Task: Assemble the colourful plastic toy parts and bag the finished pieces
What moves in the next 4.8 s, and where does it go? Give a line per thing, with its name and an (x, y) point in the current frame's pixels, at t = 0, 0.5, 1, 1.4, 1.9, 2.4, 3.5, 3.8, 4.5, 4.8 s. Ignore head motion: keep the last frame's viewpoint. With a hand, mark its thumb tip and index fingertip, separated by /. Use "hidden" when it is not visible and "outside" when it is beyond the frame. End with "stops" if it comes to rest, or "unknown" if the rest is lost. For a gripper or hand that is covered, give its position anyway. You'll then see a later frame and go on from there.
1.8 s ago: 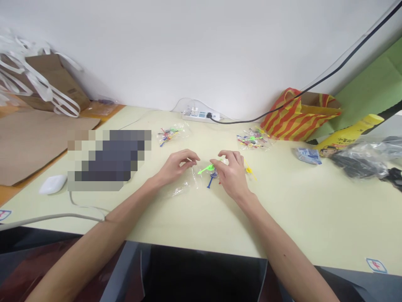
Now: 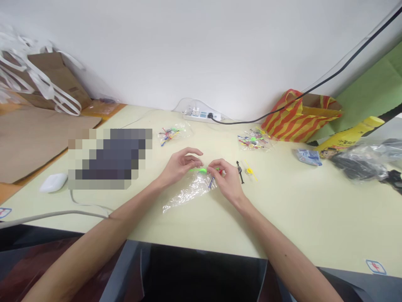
clear plastic bag: (187, 191) (190, 190) (192, 190) (195, 187) (193, 186) (190, 187) (192, 179) stops
green plastic toy piece: (202, 170) (204, 170) (204, 169) (211, 163) (222, 160) (210, 171) (220, 162) (218, 157) (206, 170) (209, 170)
left hand: (202, 164)/(201, 156) (201, 168)/(203, 165) (202, 169)/(203, 168) (200, 167)/(200, 165) (197, 166)/(196, 166) (198, 168)/(196, 162) (205, 171)/(204, 167) (202, 170)/(202, 164) (200, 169)/(197, 168) (199, 168)/(195, 167)
right hand: (210, 168)/(209, 169) (211, 168)/(210, 167) (212, 166)/(212, 167) (220, 161)/(219, 162) (231, 156)/(229, 159) (216, 167)/(216, 172) (229, 156)/(228, 160) (227, 158)/(221, 158) (215, 166)/(213, 169) (216, 164)/(215, 169)

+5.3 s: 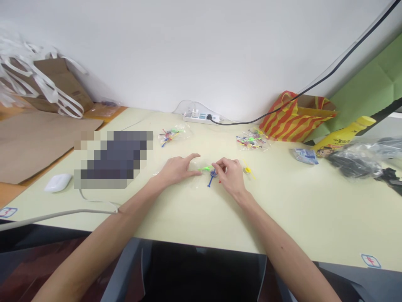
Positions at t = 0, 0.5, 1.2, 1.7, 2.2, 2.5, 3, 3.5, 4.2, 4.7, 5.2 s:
clear plastic bag: (190, 180) (191, 177) (192, 178) (189, 172) (176, 159) (178, 158) (182, 157) (182, 158) (185, 156) (186, 153) (187, 161)
left hand: (203, 174)/(198, 157) (195, 167)/(201, 159) (195, 169)/(202, 162) (195, 163)/(200, 158) (195, 163)/(199, 159) (196, 161)/(197, 160) (200, 164)/(200, 164) (199, 164)/(200, 164) (200, 167)/(202, 167) (200, 166)/(203, 161) (203, 171)/(208, 168)
right hand: (213, 164)/(216, 170) (212, 165)/(215, 171) (213, 165)/(215, 171) (214, 161)/(215, 165) (215, 162)/(215, 163) (209, 168)/(211, 170) (208, 168)/(211, 171) (211, 167)/(208, 166) (213, 165)/(212, 169) (214, 166)/(216, 172) (213, 164)/(216, 171)

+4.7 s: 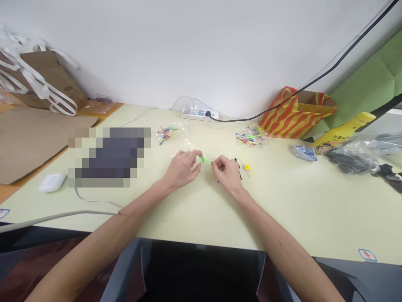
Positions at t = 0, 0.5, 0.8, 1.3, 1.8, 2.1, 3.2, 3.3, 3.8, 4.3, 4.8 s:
clear plastic bag: (185, 151) (186, 159) (185, 159) (187, 159) (190, 159) (193, 161) (194, 181) (194, 181) (196, 186) (195, 185) (198, 190)
green plastic toy piece: (203, 159) hidden hidden hidden hidden hidden (193, 173) hidden hidden hidden hidden
left hand: (199, 164)/(202, 159) (202, 168)/(207, 166) (203, 170)/(208, 168) (204, 173)/(210, 171) (205, 174)/(208, 175) (207, 176)/(212, 178) (199, 158)/(198, 167) (199, 159)/(198, 169) (203, 165)/(197, 176) (203, 164)/(196, 175) (205, 168)/(200, 177)
right hand: (213, 163)/(215, 169) (213, 162)/(215, 169) (210, 162)/(213, 166) (208, 165)/(210, 169) (209, 168)/(207, 170) (209, 170)/(205, 172) (201, 171)/(202, 174) (199, 172)/(202, 175) (203, 172)/(207, 178) (201, 174)/(206, 180) (203, 171)/(209, 179)

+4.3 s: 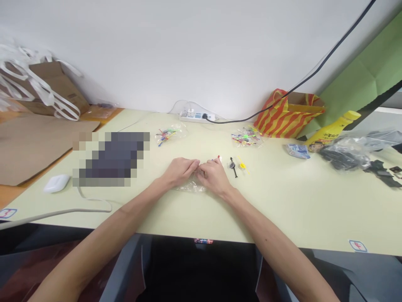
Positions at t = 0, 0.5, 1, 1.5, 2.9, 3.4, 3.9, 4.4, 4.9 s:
clear plastic bag: (192, 183) (195, 187) (192, 176) (188, 169) stops
blue plastic toy piece: (209, 171) (209, 171) (209, 171) (209, 171) (209, 171) (203, 172) (207, 157) (206, 159) (201, 161)
left hand: (199, 163)/(193, 174) (201, 166)/(196, 176) (194, 158)/(185, 171) (186, 153)/(179, 165) (195, 160)/(200, 156) (192, 160)/(197, 159) (194, 161)/(200, 155) (191, 158)/(194, 159) (192, 160)/(193, 161)
right hand: (198, 173)/(202, 178) (199, 170)/(205, 177) (202, 165)/(204, 166) (225, 152)/(224, 154) (216, 166)/(214, 165) (208, 176)/(209, 171) (215, 158)/(218, 153) (212, 161)/(213, 154) (209, 168)/(207, 160)

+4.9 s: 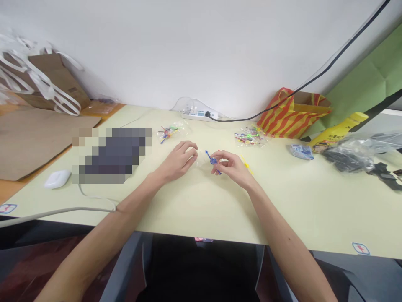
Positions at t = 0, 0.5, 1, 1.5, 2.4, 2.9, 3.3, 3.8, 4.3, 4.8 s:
clear plastic bag: (192, 169) (190, 173) (191, 180) (193, 181) (197, 180) (195, 177) (194, 176) (193, 177) (193, 181) (193, 181)
blue plastic toy piece: (213, 160) (211, 163) (207, 169) (204, 172) hidden hidden hidden hidden hidden hidden
red plastic toy piece: (218, 171) (218, 171) (218, 171) (218, 171) (218, 171) (216, 164) (215, 149) (213, 168) (201, 176) hidden
left hand: (195, 158)/(197, 160) (197, 162)/(199, 164) (203, 167)/(205, 169) (204, 168)/(208, 171) (207, 172)/(211, 173) (204, 166)/(205, 168) (202, 165)/(203, 167) (202, 165)/(203, 167) (205, 170)/(207, 171) (206, 171)/(209, 172)
right hand: (214, 167)/(211, 159) (214, 166)/(213, 158) (214, 165)/(209, 169) (210, 171)/(206, 174) (217, 162)/(212, 162) (214, 165)/(214, 160) (218, 158)/(212, 153) (219, 166)/(212, 171) (208, 172)/(205, 175) (206, 173)/(207, 177)

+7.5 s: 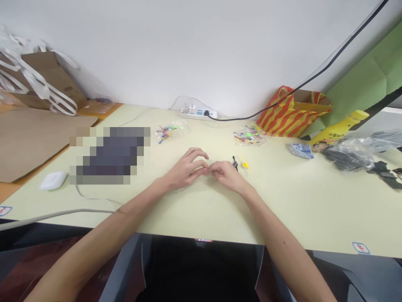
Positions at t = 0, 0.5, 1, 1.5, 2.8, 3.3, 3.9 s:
black plastic toy piece: (235, 164) (235, 166) (221, 168) (222, 168) hidden hidden hidden
right hand: (215, 172)/(203, 176) (229, 168)/(233, 166) (226, 160)/(226, 162) (237, 166)/(233, 169) (204, 178)/(202, 180) (207, 174)/(204, 177) (236, 162)/(234, 163)

